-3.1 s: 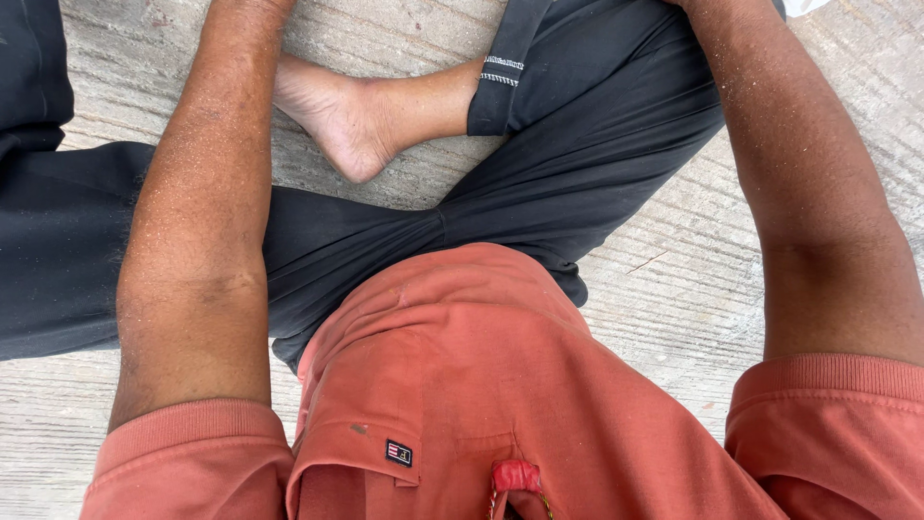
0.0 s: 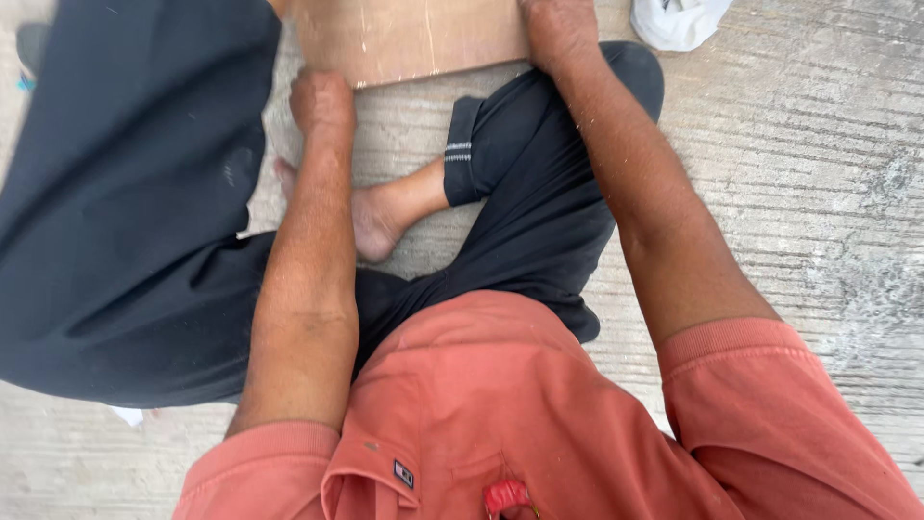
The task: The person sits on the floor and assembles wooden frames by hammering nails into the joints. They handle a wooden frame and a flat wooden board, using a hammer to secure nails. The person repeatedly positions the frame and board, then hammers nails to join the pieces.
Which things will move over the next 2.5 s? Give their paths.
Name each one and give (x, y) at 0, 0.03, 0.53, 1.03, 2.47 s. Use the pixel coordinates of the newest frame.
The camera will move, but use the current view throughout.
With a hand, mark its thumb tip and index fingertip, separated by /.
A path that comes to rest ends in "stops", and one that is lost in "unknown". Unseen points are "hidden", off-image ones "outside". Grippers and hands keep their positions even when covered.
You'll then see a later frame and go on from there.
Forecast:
flat plywood board with printed marking: (409, 22) (413, 16) outside outside outside
left hand: (331, 78)/(326, 75) (330, 76)/(325, 73) (336, 122)/(332, 113) outside (375, 98)/(376, 100)
right hand: (539, 35)/(526, 1) (539, 35)/(526, 1) (532, 68)/outside (467, 86)/(459, 58) outside

